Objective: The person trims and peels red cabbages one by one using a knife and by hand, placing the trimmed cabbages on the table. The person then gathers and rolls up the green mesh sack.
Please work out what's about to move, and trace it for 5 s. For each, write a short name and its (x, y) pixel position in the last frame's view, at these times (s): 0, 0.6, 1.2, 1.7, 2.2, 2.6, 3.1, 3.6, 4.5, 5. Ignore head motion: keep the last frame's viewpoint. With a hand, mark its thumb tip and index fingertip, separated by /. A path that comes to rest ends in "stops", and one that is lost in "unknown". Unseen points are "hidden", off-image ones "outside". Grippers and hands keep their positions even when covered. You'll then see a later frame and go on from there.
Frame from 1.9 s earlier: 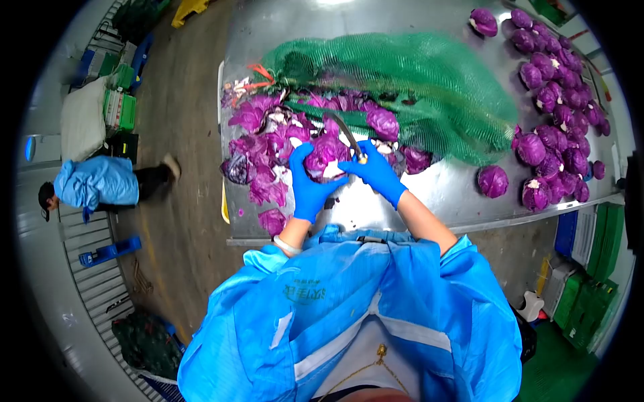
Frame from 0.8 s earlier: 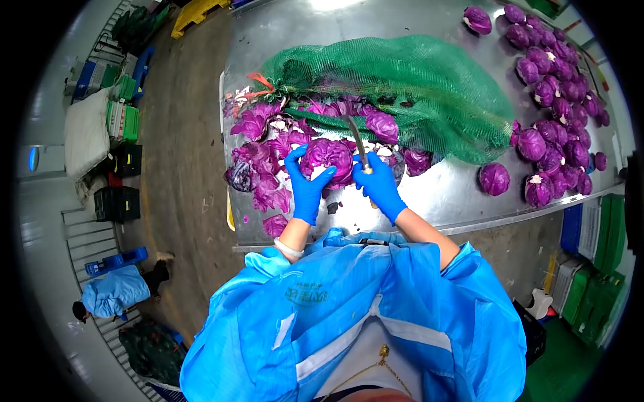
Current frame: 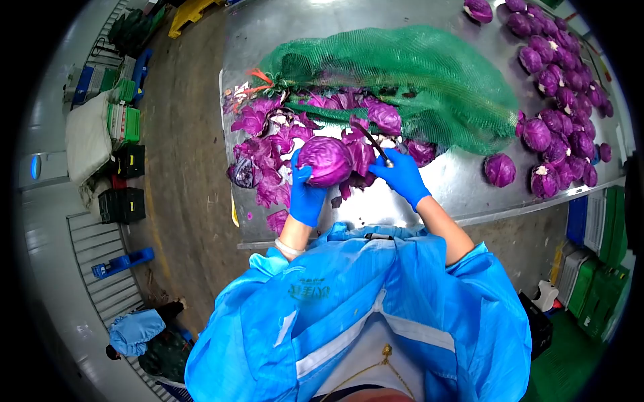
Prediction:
red cabbage with loose outer leaves: (325, 161) (339, 180) (346, 200) (348, 177) (359, 159) (355, 172) (354, 169) (349, 171) (325, 160) (341, 169)
curved knife with wooden handle: (377, 147) (382, 138) (361, 175) (394, 142) (391, 158) (374, 168) (361, 159) (370, 151) (384, 135) (412, 136)
left hand: (303, 168)/(306, 147) (330, 198)/(325, 152) (343, 213)/(350, 163) (348, 200)/(339, 134) (367, 186)/(342, 145) (361, 188)/(338, 153) (369, 178)/(338, 148) (361, 187)/(337, 154) (313, 183)/(312, 147) (342, 185)/(326, 145)
right hand: (373, 168)/(379, 163) (380, 158)/(383, 144) (368, 194)/(365, 180) (381, 159)/(384, 161) (373, 180)/(378, 151) (375, 177)/(372, 161) (376, 172)/(362, 151) (360, 158)/(367, 147) (379, 151)/(383, 134) (387, 149)/(386, 143)

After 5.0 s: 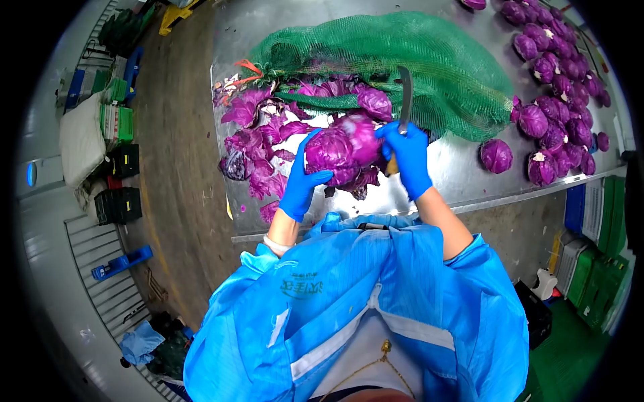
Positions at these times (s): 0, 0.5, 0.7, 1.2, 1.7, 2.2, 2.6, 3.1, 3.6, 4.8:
red cabbage with loose outer leaves: (331, 156) (336, 157) (334, 154) (343, 157) (327, 148) (340, 166) (331, 175) (384, 216) (514, 181) (570, 151)
curved knife with wooden handle: (404, 121) (380, 148) (375, 159) (403, 119) (373, 150) (347, 172) (411, 160) (438, 175) (546, 196) (566, 184)
trimmed red cabbage: (495, 156) (495, 156) (495, 156) (495, 156) (495, 156) (495, 156) (495, 156) (495, 156) (495, 156) (523, 139)
trimmed red cabbage with white stem: (514, 110) (514, 110) (514, 110) (514, 110) (514, 110) (514, 110) (514, 110) (514, 110) (514, 110) (524, 100)
left hand: (332, 172)/(316, 132) (353, 180)/(319, 132) (350, 176)/(316, 129) (355, 180)/(325, 132) (308, 162)/(325, 136) (326, 177)/(335, 155) (362, 210)/(350, 177) (391, 189)/(412, 193) (512, 187)/(509, 174) (530, 125)/(515, 99)
right hand: (378, 134)/(378, 129) (364, 158)/(371, 141) (360, 160)/(365, 139) (397, 139)/(398, 139) (358, 158)/(365, 136) (358, 176)/(364, 149) (388, 169)/(393, 143) (420, 190)/(417, 181) (545, 196)/(534, 190) (558, 179)/(564, 173)

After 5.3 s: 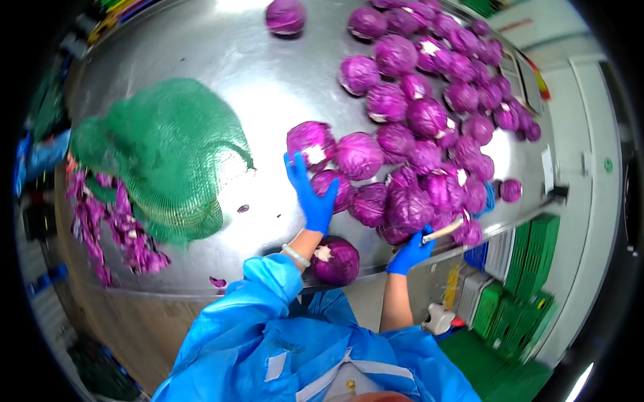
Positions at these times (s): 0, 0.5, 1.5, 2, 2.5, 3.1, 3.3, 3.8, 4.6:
red cabbage with loose outer leaves: (409, 209) (432, 187) hidden hidden hidden hidden hidden hidden hidden
curved knife with wooden handle: (441, 232) (438, 221) hidden hidden (61, 215) (33, 238) (34, 231) hidden hidden
green mesh sack: (169, 156) (169, 156) (137, 148) (100, 181) (82, 238) (56, 240) (52, 236) (57, 254) (57, 237)
trimmed red cabbage: (331, 190) (365, 150) hidden hidden hidden hidden hidden hidden hidden
trimmed red cabbage with white stem: (311, 145) (319, 114) hidden hidden hidden hidden hidden hidden hidden
smooth trimmed red cabbage: (358, 156) (350, 77) hidden hidden hidden hidden hidden hidden hidden
pile of purple cabbage leaves: (113, 226) (113, 226) (103, 220) (81, 236) (53, 224) hidden hidden hidden hidden
left hand: (336, 179)/(297, 155) (364, 156)/(353, 116) (150, 269)/(150, 259) (111, 268)/(107, 258) (75, 266)/(73, 258) (55, 263)/(57, 259) (48, 261)/(52, 257) (49, 257)/(46, 249) (60, 278)/(55, 271)
right hand: (417, 232)/(422, 228) (433, 216)/(434, 211) (120, 158)/(120, 146) (77, 182)/(76, 172) (55, 205)/(56, 204) (26, 228)/(28, 227) (29, 226)/(31, 224) (30, 264)/(31, 261) (34, 233)/(35, 230)

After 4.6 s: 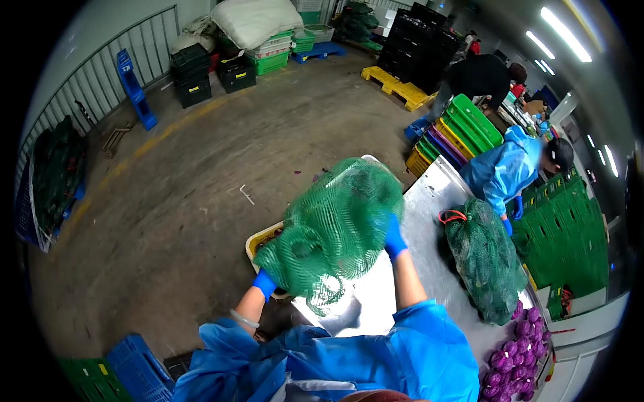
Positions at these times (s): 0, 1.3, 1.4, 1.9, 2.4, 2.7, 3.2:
curved knife with wooden handle: hidden hidden hidden (257, 316) (252, 333) (250, 341) (246, 354)
green mesh sack: (332, 229) (175, 393) (168, 395) (182, 304) (256, 253) (268, 289) (265, 348)
left hand: (294, 256)/(291, 237) outside/(181, 401) outside/(172, 400) (174, 308)/(161, 290) (246, 263)/(248, 252) (260, 283)/(268, 280) (240, 287)/(246, 288)
right hand: (373, 213)/(372, 210) (241, 315)/(230, 315) (244, 315)/(234, 313) (258, 318)/(255, 313) (248, 272)/(266, 258) (260, 292)/(270, 288) (264, 353)/(268, 354)

